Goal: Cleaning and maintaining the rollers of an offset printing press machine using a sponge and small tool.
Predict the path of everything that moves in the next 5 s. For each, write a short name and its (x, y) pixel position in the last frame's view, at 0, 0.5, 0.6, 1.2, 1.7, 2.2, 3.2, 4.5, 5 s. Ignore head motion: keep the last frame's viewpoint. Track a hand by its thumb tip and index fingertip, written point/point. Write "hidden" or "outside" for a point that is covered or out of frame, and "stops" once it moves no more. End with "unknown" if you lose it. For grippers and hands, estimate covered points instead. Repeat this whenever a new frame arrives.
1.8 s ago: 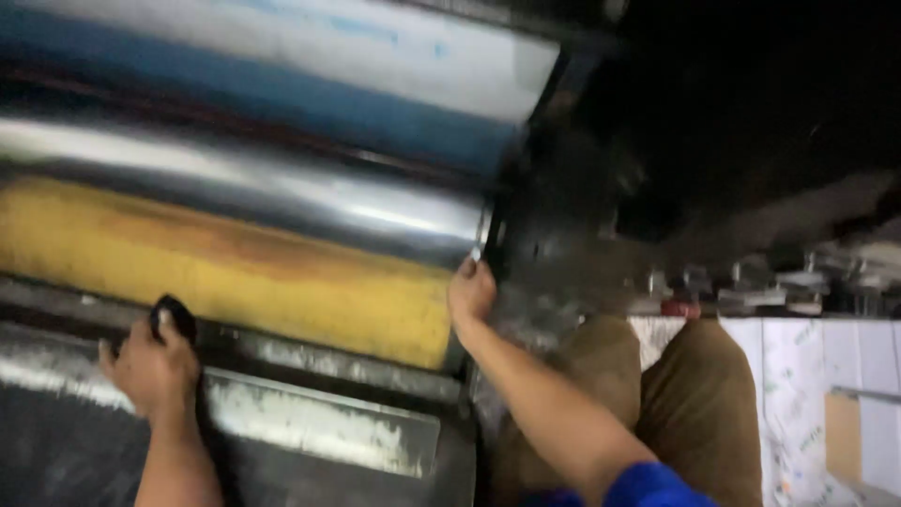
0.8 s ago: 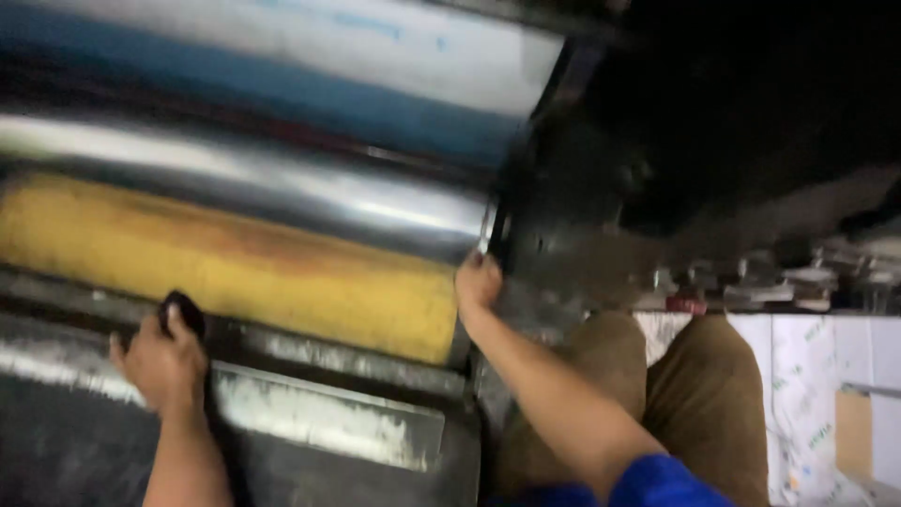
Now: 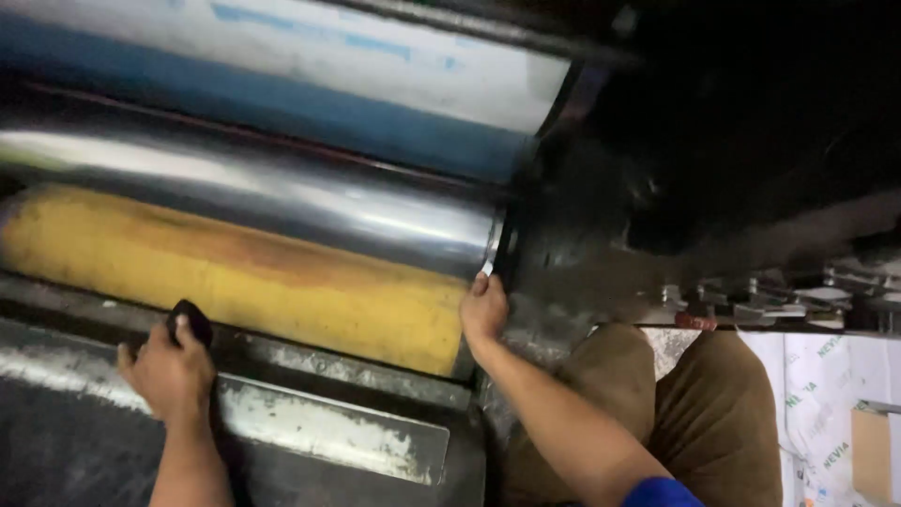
small metal scraper blade: (487, 268) (487, 233) (488, 248) (487, 220) (479, 253) (480, 253) (480, 263) stops
right hand: (479, 260)/(479, 259) (479, 241)/(478, 243) (480, 240)/(480, 243) (478, 254)/(477, 252) (475, 259)/(475, 269) (476, 263)/(476, 265) (479, 274)/(480, 276) (478, 274)/(479, 275) (477, 264)/(478, 268)

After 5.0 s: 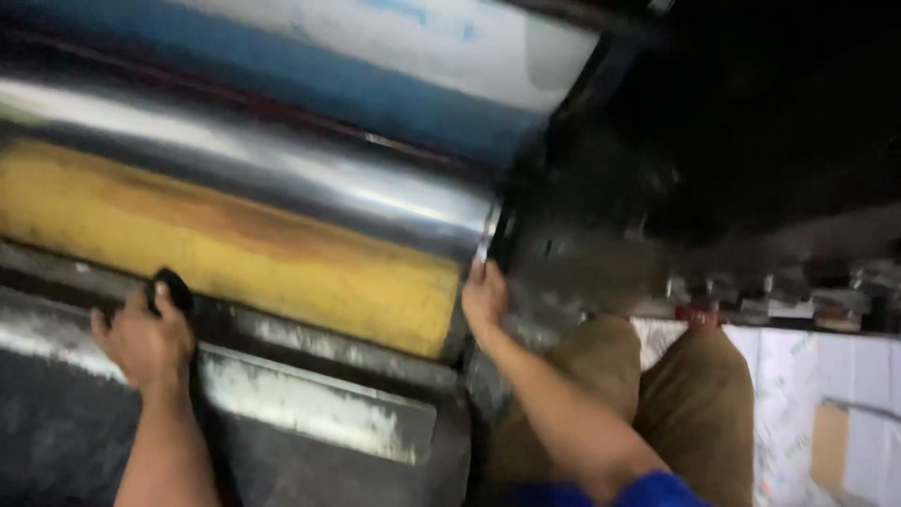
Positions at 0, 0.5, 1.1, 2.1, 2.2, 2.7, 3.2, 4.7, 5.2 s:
black sponge: (170, 289) (171, 281) (172, 283) (172, 280) (172, 276) (169, 277) (167, 275) (418, 301) (456, 251)
small metal scraper blade: (481, 252) (485, 257) hidden hidden hidden (480, 243) hidden (615, 376) (619, 380)
left hand: (160, 277)/(149, 286) (161, 284)/(153, 287) (160, 283)/(152, 285) (160, 284)/(155, 292) (161, 285)/(155, 292) (160, 285)/(155, 285) (159, 285)/(154, 290) (413, 298)/(415, 292) (479, 285)/(486, 258)
right hand: (477, 254)/(478, 257) (480, 268)/(484, 272) (476, 275)/(481, 275) (475, 262)/(480, 267) (477, 258)/(482, 263) (477, 247)/(481, 251) (466, 260)/(471, 265) (613, 389)/(612, 391) (616, 400)/(613, 400)

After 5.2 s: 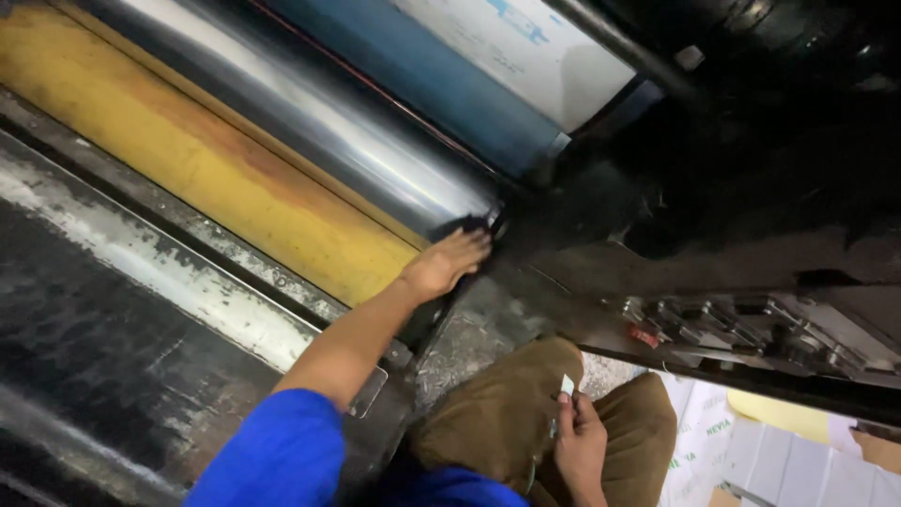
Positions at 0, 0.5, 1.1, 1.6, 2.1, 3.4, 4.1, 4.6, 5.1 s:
black sponge: (459, 230) (453, 181) (470, 208) (472, 217) (483, 221) (198, 161) (197, 151) stops
small metal scraper blade: (567, 384) (571, 382) (575, 374) (555, 368) (573, 375) (445, 251) (476, 215) stops
left hand: (470, 266)/(484, 244) (464, 207)/(471, 187) (473, 236)/(489, 211) (463, 239)/(475, 210) (482, 248)/(497, 221) (191, 170)/(184, 169) (193, 163)/(186, 165) stops
right hand: (560, 401)/(557, 402) (568, 392)/(563, 388) (577, 386)/(576, 375) (557, 381)/(560, 370) (576, 393)/(570, 389) (444, 261)/(446, 244) (467, 223)/(494, 203) stops

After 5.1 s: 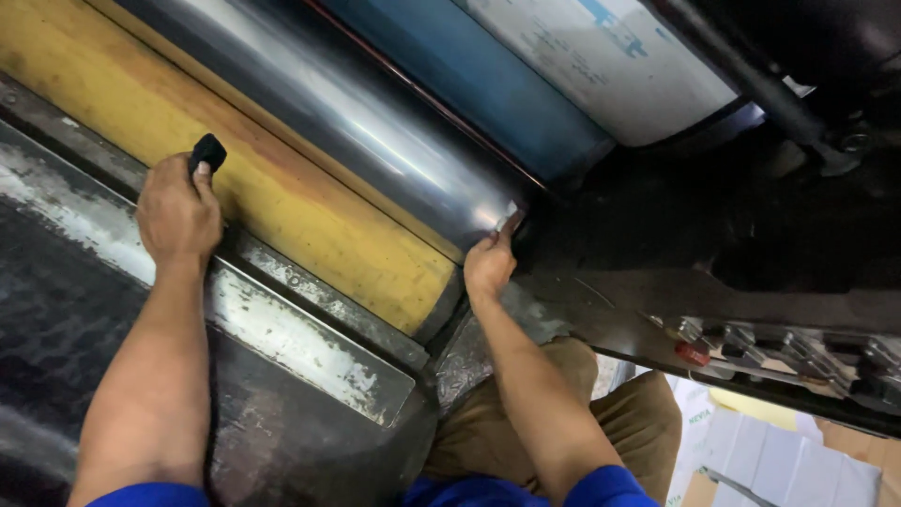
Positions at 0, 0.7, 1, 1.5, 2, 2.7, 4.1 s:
black sponge: (207, 154) (210, 147) (211, 150) (214, 141) (216, 140) (222, 141) (226, 139)
small metal scraper blade: (505, 217) (496, 243) (496, 246) (498, 239) (488, 255) (484, 264) (496, 256)
left hand: (203, 166)/(192, 166) (206, 160)/(196, 160) (205, 162)/(198, 160) (207, 163)/(199, 164) (210, 158)/(202, 160) stops
right hand: (493, 236)/(523, 213) (481, 249)/(519, 236) (481, 252)/(519, 236) (484, 254)/(504, 241) (474, 269)/(501, 246) (474, 278)/(497, 254) (481, 272)/(502, 253)

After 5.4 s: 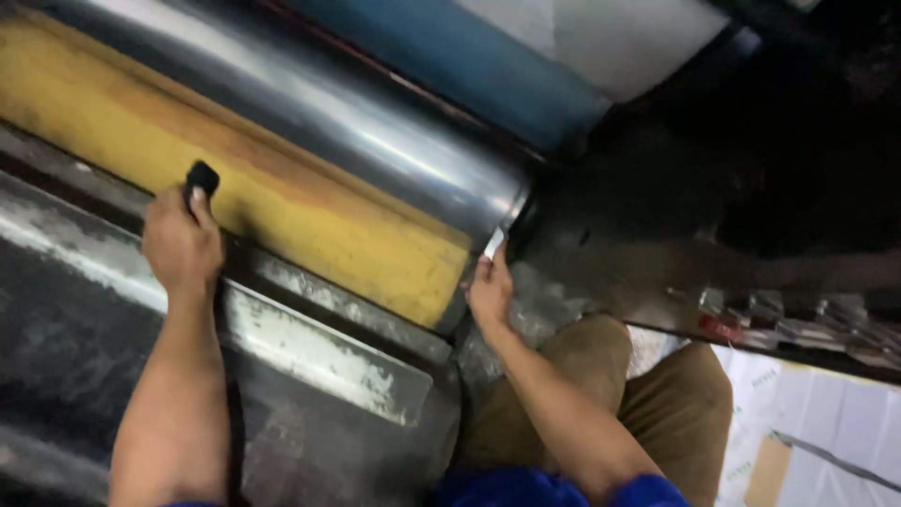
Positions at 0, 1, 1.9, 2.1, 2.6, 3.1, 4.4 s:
small metal scraper blade: (494, 244) (491, 237) (494, 233) (500, 226) (493, 232) (496, 229) (504, 219)
right hand: (480, 258)/(489, 238) (482, 252)/(488, 237) (486, 242)/(499, 222) (489, 231)/(491, 223) (486, 229)/(489, 231) (485, 223)/(484, 221) (494, 217)/(499, 209)

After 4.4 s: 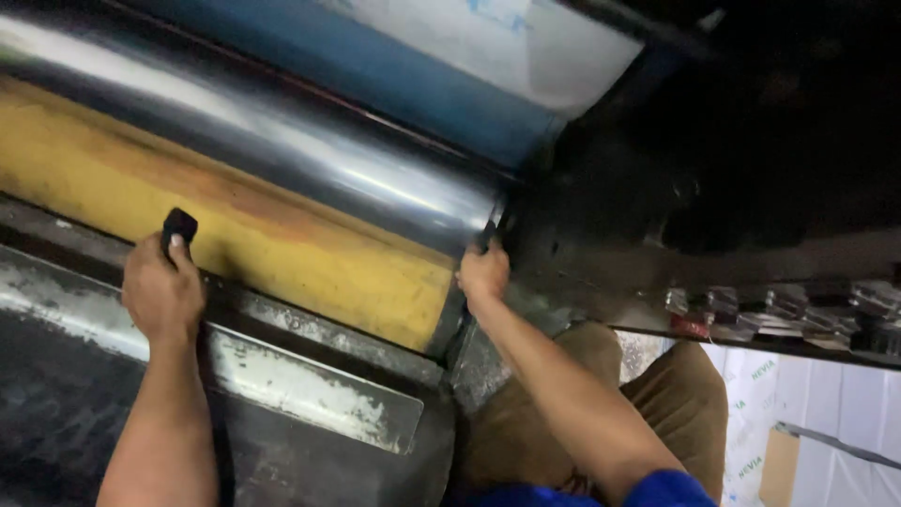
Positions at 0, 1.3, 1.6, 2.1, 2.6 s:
small metal scraper blade: (486, 235) (489, 222) (492, 218) (490, 228) (475, 264)
right hand: (475, 234)/(480, 226) (471, 235)/(480, 219) (474, 230)/(481, 218) (476, 230)/(488, 211) (474, 279)/(486, 257)

